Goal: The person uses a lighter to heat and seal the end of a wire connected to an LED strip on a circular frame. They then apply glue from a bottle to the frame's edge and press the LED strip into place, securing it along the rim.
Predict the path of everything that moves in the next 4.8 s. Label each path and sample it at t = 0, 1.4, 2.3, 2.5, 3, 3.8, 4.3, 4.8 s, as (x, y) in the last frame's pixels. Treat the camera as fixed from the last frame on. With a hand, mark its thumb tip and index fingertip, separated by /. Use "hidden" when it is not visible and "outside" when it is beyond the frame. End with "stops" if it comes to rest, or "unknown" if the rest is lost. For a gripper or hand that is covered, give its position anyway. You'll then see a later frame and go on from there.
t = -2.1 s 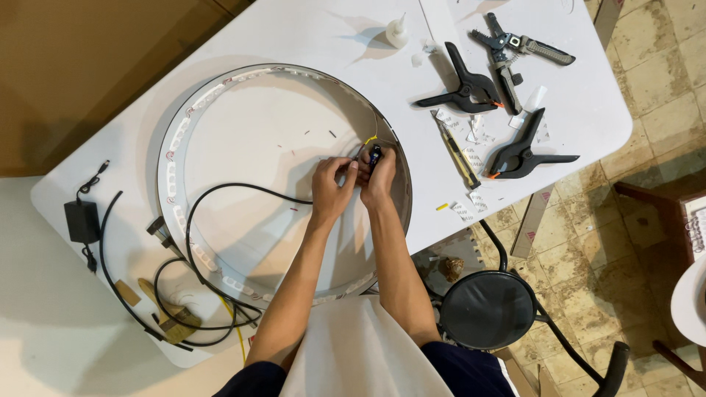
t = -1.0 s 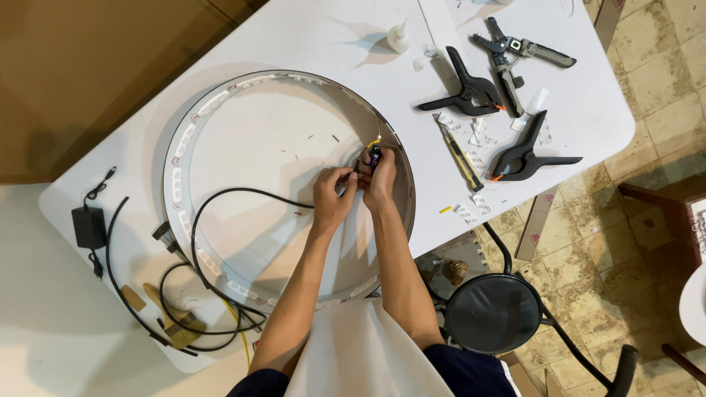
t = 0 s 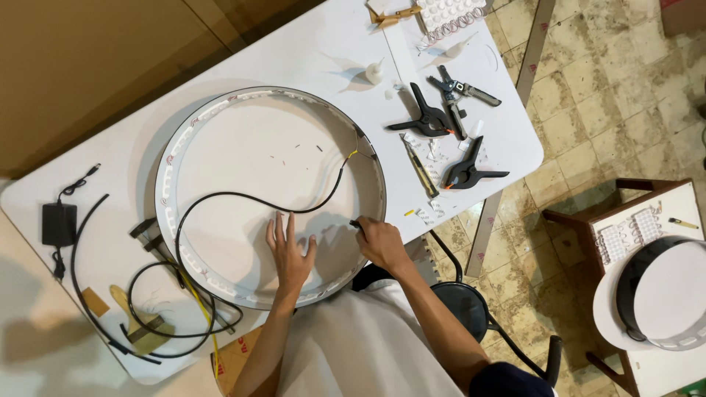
round frame with LED strip: (271, 198) (267, 194) (267, 199) (268, 195) (264, 195) (273, 175) (273, 181) (274, 182)
black lighter: (356, 225) (329, 219) (388, 148) stops
left hand: (312, 237)/(293, 214) (295, 284)/(292, 278) (307, 298)/(279, 319) (312, 295)/(290, 311) (286, 298)/(261, 300) (344, 209)/(325, 196) (377, 187)/(377, 181) (388, 201)/(385, 185)
right hand: (363, 233)/(358, 229) (352, 233)/(338, 227) (402, 166)/(398, 157) (399, 171)/(392, 160) (380, 204)/(381, 170) (400, 184)/(404, 158) (382, 187)/(385, 158) (387, 199)/(383, 162)

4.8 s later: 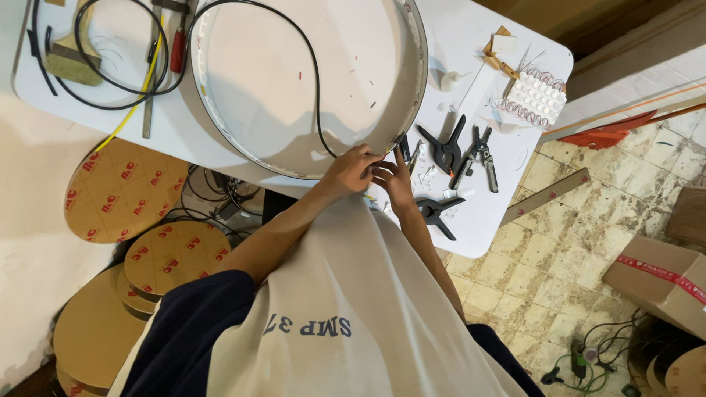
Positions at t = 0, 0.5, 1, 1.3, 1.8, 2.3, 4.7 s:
round frame with LED strip: (309, 75) (311, 72) (310, 72) (310, 77) (324, 84) (318, 80) (303, 94)
long black cable with yellow tip: (204, 10) outside stops
left hand: (372, 171)/(381, 159) (301, 149)/(280, 120) (267, 168)/(226, 143) (235, 156)/(199, 116) (280, 167)/(243, 157) (259, 159)/(228, 148) unknown
right hand: (373, 168)/(396, 145) (389, 150)/(408, 139) (389, 145)/(400, 134) (361, 178)/(378, 171) (367, 195)/(373, 178) (348, 238)/(338, 228) unknown

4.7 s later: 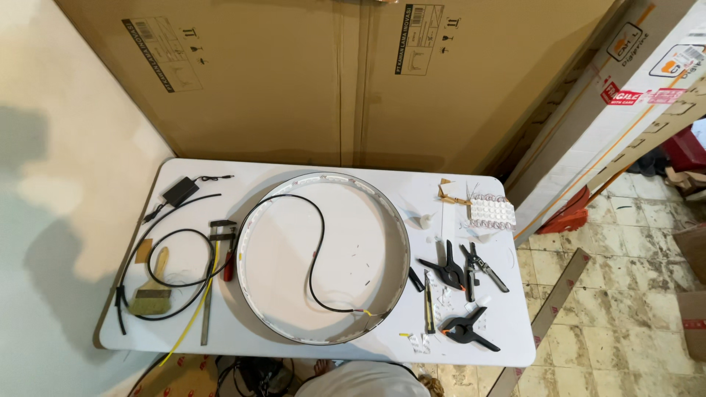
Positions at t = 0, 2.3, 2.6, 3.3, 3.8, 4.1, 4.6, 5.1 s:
long black cable with yellow tip: (252, 213) (252, 213) (252, 213) (252, 213) (252, 213) (261, 196) (240, 167) (251, 190)

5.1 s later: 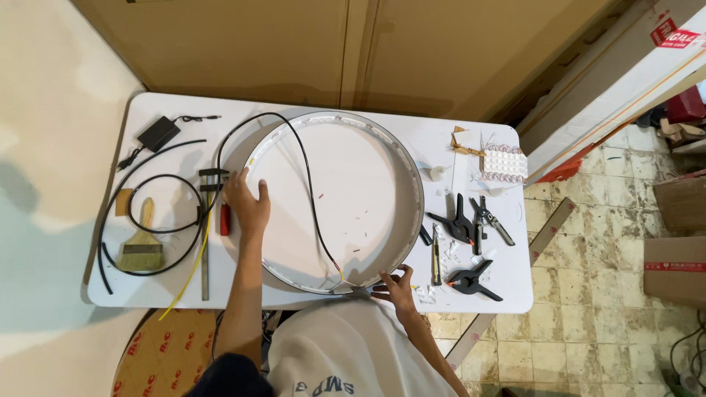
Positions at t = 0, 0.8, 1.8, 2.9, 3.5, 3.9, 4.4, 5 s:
round frame with LED strip: (332, 203) (341, 199) (341, 200) (336, 222) (336, 222) (336, 224) (337, 228) (321, 221)
long black cable with yellow tip: (243, 124) (243, 124) (243, 124) (243, 124) (229, 143) (210, 284) (277, 296) (277, 296)
left hand: (261, 182)/(245, 168) (268, 235)/(252, 219) (311, 269)/(319, 261) (313, 287)/(312, 278) (285, 200)/(281, 203) (247, 284)/(238, 271) (279, 284)/(246, 256) (292, 293)/(257, 285)
right hand: (381, 272)/(396, 267) (378, 276)/(403, 268) (364, 265)/(362, 264) (416, 265)/(426, 242) (398, 281)/(387, 260) (395, 277)/(384, 262) (417, 272)/(422, 247) (379, 234)/(369, 221)

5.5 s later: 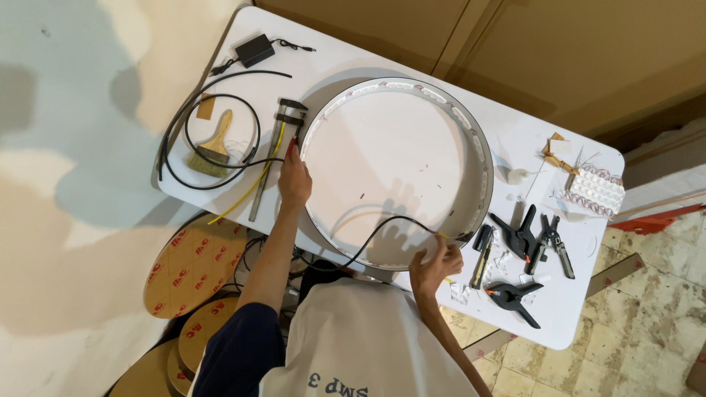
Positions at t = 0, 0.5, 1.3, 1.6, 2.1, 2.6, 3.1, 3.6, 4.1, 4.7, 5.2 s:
round frame with LED strip: (396, 173) (388, 158) (404, 154) (406, 152) (407, 147) (408, 148) (406, 145) stops
left hand: (303, 165)/(294, 147) (306, 198)/(307, 212) (376, 250)/(371, 250) (328, 211)/(338, 192) (337, 231)/(337, 202) (346, 220)/(339, 219) (343, 209)/(335, 211) (346, 210)/(330, 211) (343, 208)/(329, 207) (344, 209)/(331, 209) (341, 206)/(349, 193)
right hand: (425, 253)/(435, 236) (462, 222)/(468, 210) (477, 213)/(491, 195) (390, 251)/(385, 226) (412, 246)/(404, 241) (364, 222)/(359, 218) (344, 215)/(341, 211) (344, 216)/(343, 211) (344, 215)/(340, 210) (342, 215)/(343, 212) (352, 216)/(347, 217)

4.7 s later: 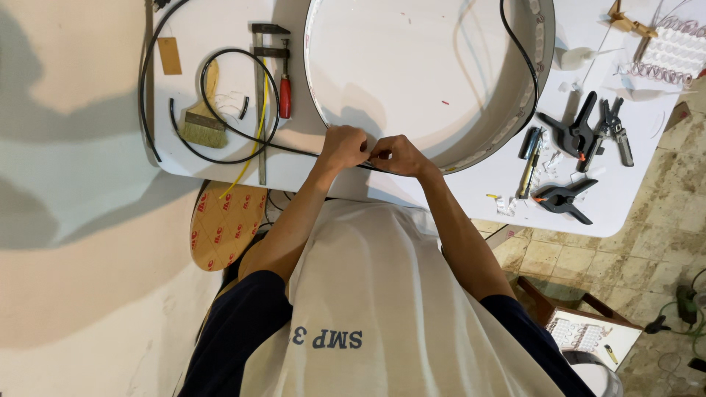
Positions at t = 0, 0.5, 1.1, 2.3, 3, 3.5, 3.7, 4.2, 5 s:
round frame with LED strip: (428, 62) (429, 60) (432, 59) (431, 50) stops
left hand: (370, 151)/(355, 156) (366, 151)/(373, 134) (367, 166)/(367, 162) (376, 163)/(372, 162) (372, 164)/(371, 162) (371, 164)/(369, 164) (370, 162)/(368, 162) (371, 166)/(367, 162) (374, 172)/(365, 167)
right hand: (371, 164)/(371, 159) (384, 165)/(379, 166) (390, 170)/(380, 161) (390, 172)/(372, 163) (382, 172)/(374, 166) stops

